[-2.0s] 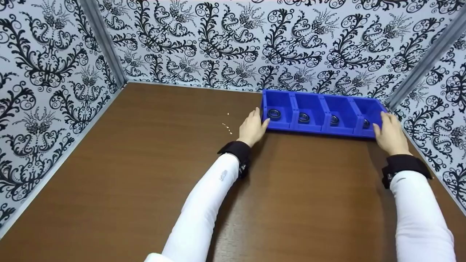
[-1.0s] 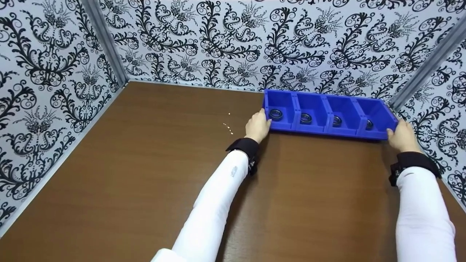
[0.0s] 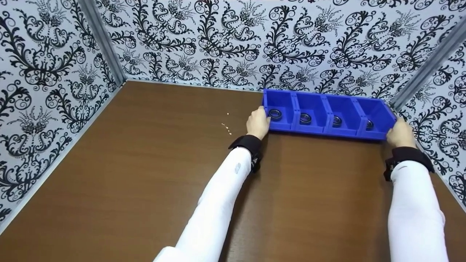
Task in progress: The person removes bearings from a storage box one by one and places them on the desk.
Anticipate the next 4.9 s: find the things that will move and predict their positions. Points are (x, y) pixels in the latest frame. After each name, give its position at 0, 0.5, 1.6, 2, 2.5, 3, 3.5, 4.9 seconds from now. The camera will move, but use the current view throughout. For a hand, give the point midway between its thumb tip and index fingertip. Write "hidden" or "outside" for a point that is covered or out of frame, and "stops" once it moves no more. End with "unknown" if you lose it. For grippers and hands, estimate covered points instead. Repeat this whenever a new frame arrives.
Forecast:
blue four-compartment storage box: (328, 115) (327, 115) (325, 118) (322, 120) (317, 122) (311, 125) (301, 126) (274, 131)
black and silver ball bearing: (368, 125) (368, 125) (365, 129) (363, 130) (359, 132) (353, 134) (345, 136) (319, 140)
black and silver ball bearing: (336, 122) (336, 122) (332, 125) (330, 126) (325, 128) (319, 130) (310, 132) (285, 136)
left hand: (269, 116) (268, 116) (263, 120) (260, 122) (255, 123) (247, 125) (238, 127) (208, 129)
right hand: (398, 127) (398, 127) (395, 128) (393, 130) (389, 132) (382, 135) (373, 137) (345, 143)

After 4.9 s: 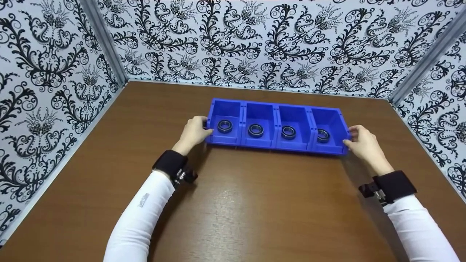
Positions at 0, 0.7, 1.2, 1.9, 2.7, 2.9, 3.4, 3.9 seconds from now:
blue four-compartment storage box: (277, 127) (268, 130) (262, 132) (257, 134) stops
black and silver ball bearing: (322, 135) (314, 137) (309, 139) (305, 142) stops
black and silver ball bearing: (288, 132) (279, 134) (273, 136) (269, 139) stops
left hand: (212, 127) (202, 130) (196, 133) (189, 135) (186, 137) stops
right hand: (347, 137) (339, 140) (333, 142) (329, 146) stops

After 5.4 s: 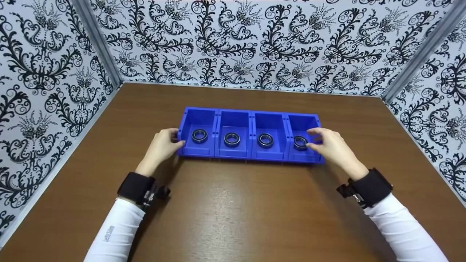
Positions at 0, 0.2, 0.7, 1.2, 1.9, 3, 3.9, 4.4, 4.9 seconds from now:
right hand: (309, 140) (306, 141) (301, 143) (298, 145) (296, 143) (295, 144) (295, 145) (297, 140) (299, 136)

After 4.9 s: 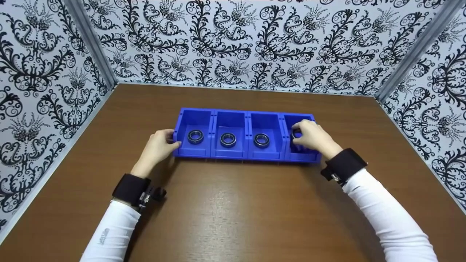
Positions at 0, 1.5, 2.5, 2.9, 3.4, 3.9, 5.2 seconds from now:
black and silver ball bearing: (299, 134) (304, 130) (308, 138) (309, 144) (310, 151) (312, 161) (311, 179)
right hand: (295, 135) (299, 133) (304, 141) (305, 147) (305, 156) (307, 166) (305, 186)

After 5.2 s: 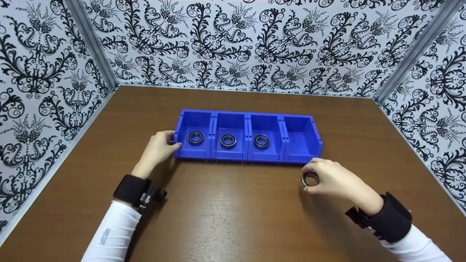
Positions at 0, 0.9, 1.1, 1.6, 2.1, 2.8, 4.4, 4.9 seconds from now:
black and silver ball bearing: (311, 180) (309, 192) (309, 195) (308, 198) stops
right hand: (305, 187) (304, 197) (304, 199) (302, 203) (303, 204) (303, 204) (303, 191) (299, 178)

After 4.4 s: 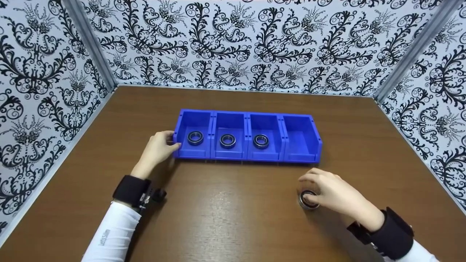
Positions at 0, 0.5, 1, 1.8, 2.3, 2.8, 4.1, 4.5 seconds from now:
right hand: (303, 190) (298, 178) (294, 164) (282, 147) (276, 141) (270, 137) (260, 136) (258, 139)

